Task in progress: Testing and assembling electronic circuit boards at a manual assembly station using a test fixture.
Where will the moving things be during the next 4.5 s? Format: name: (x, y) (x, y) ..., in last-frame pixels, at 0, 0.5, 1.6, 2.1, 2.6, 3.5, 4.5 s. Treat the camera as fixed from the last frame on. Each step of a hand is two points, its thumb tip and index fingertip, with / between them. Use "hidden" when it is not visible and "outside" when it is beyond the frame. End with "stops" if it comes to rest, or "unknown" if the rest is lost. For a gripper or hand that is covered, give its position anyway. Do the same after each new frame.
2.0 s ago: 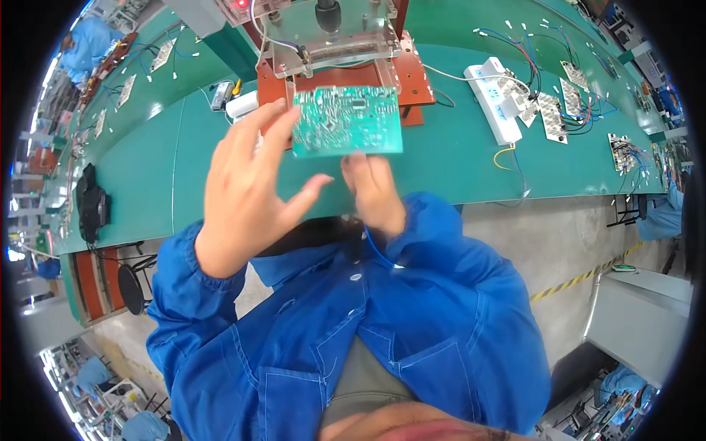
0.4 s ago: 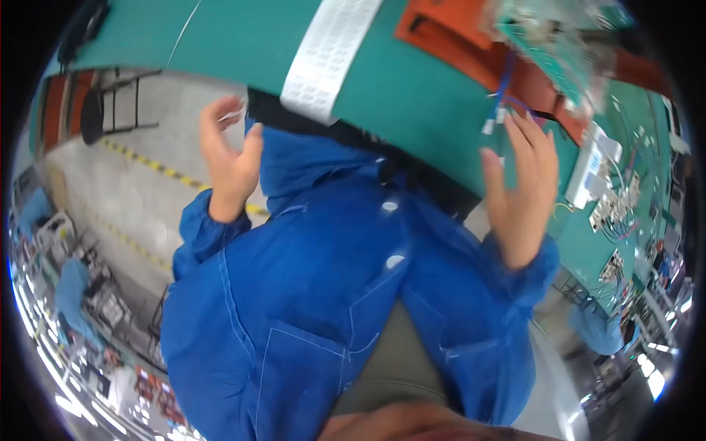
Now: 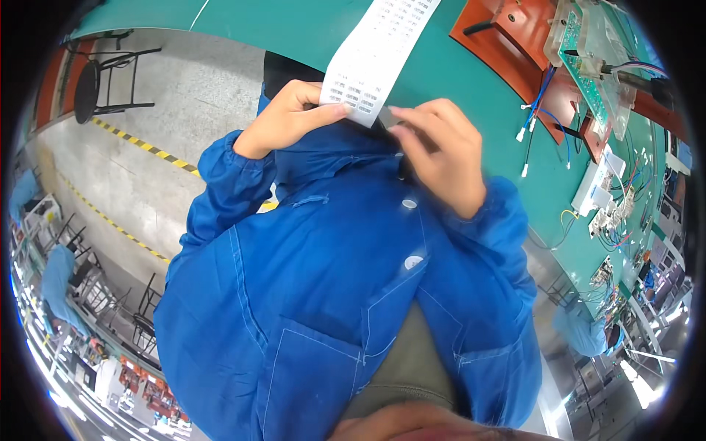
green and white circuit board with wires: (582, 68) (582, 68) (582, 68) (582, 68) (582, 68) (469, 147) (468, 153)
white label strip on a roll: (375, 53) (385, 34) outside (429, 1) stops
left hand: (346, 112)/(357, 104) (320, 86)/(355, 92) (270, 43)/(274, 58) (240, 30)/(227, 17) (210, 70)/(205, 55) (445, 169)/(499, 126) (441, 167)/(490, 124)
right hand: (399, 130)/(395, 112) (353, 104)/(351, 78) (503, 168)/(527, 177) unknown

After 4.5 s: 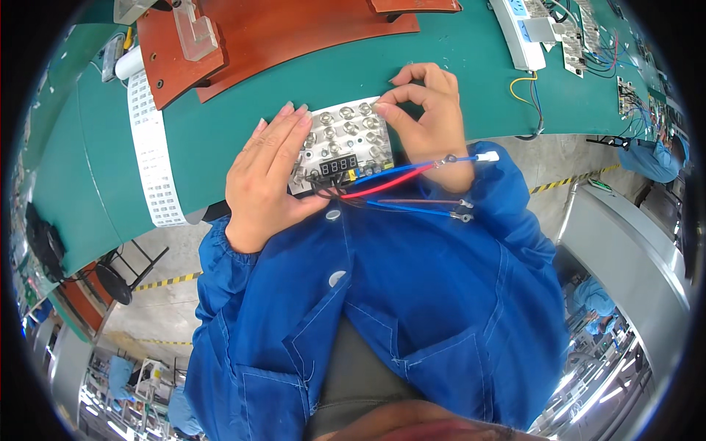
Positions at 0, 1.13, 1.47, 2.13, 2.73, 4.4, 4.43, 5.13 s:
green and white circuit board with wires: (340, 143) (335, 126) (590, 6) hidden hidden hidden hidden hidden
left hand: (327, 180)/(312, 115) (322, 167)/(298, 107) (270, 152)/(255, 129) (249, 171)/(234, 155) (265, 141)/(242, 115) (187, 124)/(95, 80) (169, 118)/(86, 79) unknown
right hand: (381, 110)/(385, 104) (345, 196)/(327, 178) (615, 63)/(603, 43) unknown

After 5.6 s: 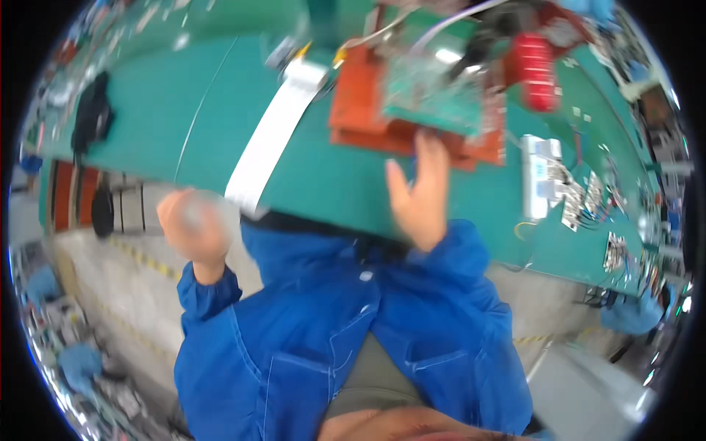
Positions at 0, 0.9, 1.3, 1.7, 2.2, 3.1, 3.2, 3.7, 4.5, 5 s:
green and white circuit board with wires: (432, 99) (432, 99) (432, 99) (432, 99) (432, 99) (432, 99) (439, 106) (413, 195) (386, 219) (385, 219)
white label strip on a roll: (271, 135) (265, 161) (264, 158) (255, 129) (269, 135) stops
red-handled toggle clamp lever: (536, 72) (536, 72) (536, 72) (536, 72) (495, 65) outside outside stops
left hand: (203, 208)/(190, 192) (250, 209)/(270, 210) (243, 197)/(252, 197) (182, 171)/(179, 172) (316, 199)/(323, 189) (313, 190)/(318, 184) (315, 191)/(320, 186) (359, 239)/(363, 190) (365, 238)/(392, 188) (362, 238)/(392, 190)
right hand: (397, 163)/(416, 134) (271, 223)/(262, 209) (270, 214)/(254, 208) (357, 219)/(353, 207) (487, 79)/(547, 49) (479, 140)/(478, 133) (459, 144)/(457, 132) (462, 179)/(454, 145) (424, 206)/(425, 203) (429, 202)/(433, 195)

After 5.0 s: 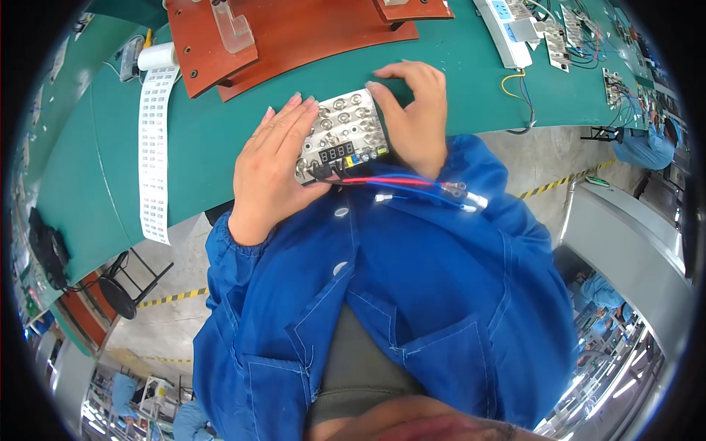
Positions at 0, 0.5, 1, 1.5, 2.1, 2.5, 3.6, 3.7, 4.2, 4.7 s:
green and white circuit board with wires: (340, 136) (331, 128) (516, 30) outside outside outside hidden hidden hidden hidden
green and white circuit board with wires: hidden hidden hidden hidden hidden (574, 10) (547, 193) (518, 225) (454, 407) (358, 119)
left hand: (323, 172)/(320, 107) (323, 170)/(307, 100) (296, 179)/(260, 128) (276, 159)/(241, 137) (283, 176)/(250, 156) (283, 174)/(256, 156) (444, 106)/(557, 105) (433, 101)/(538, 95) (371, 308)/(402, 178) (315, 126)/(264, 46)
right hand: (377, 93)/(378, 83) (370, 146)/(346, 117) (610, 107)/(582, 93) outside outside outside unknown

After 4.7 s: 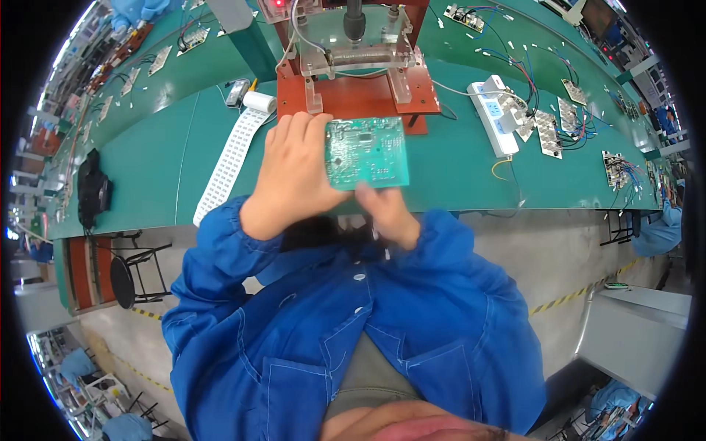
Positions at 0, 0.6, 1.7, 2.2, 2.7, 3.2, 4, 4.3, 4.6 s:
green and white circuit board with wires: (366, 153) (361, 85) (355, 82) (359, 83) (362, 81) stops
white label strip on a roll: (231, 158) (231, 158) (231, 158) (231, 158) (231, 158) (231, 158) (237, 180) (243, 165) (243, 166)
left hand: (347, 177)/(330, 115) (290, 122)/(277, 88) (278, 144)/(281, 115) (236, 119)/(204, 71) (401, 64)/(412, 33) (210, 241)/(196, 222) (241, 215)/(250, 220) (238, 211)/(237, 206) (221, 214)/(210, 205)
right hand: (353, 191)/(348, 159) (358, 100)/(357, 103) (366, 102)/(352, 119) (374, 97)/(356, 116) (371, 107)/(358, 113) (350, 181)/(345, 159) (260, 235)/(250, 225) (260, 232)/(250, 225) (285, 229)/(279, 226)

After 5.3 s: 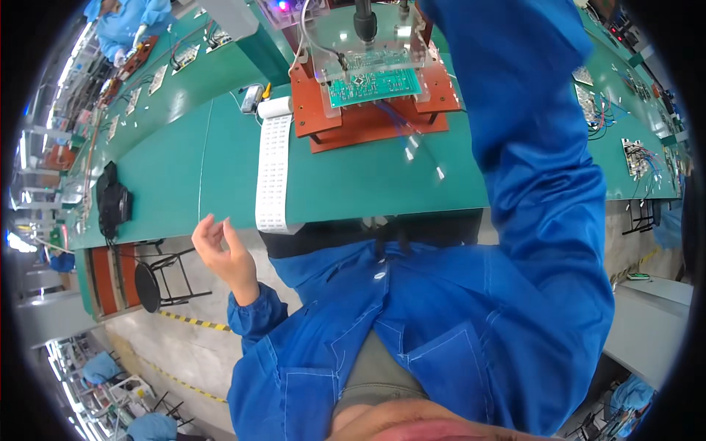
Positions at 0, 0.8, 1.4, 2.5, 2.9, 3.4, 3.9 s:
green and white circuit board with wires: (374, 80) (378, 150) (393, 197) (394, 193) (393, 192) (392, 189) (399, 189)
left hand: (223, 228)/(211, 221) (334, 222)/(311, 190) (379, 231)/(373, 176) unknown

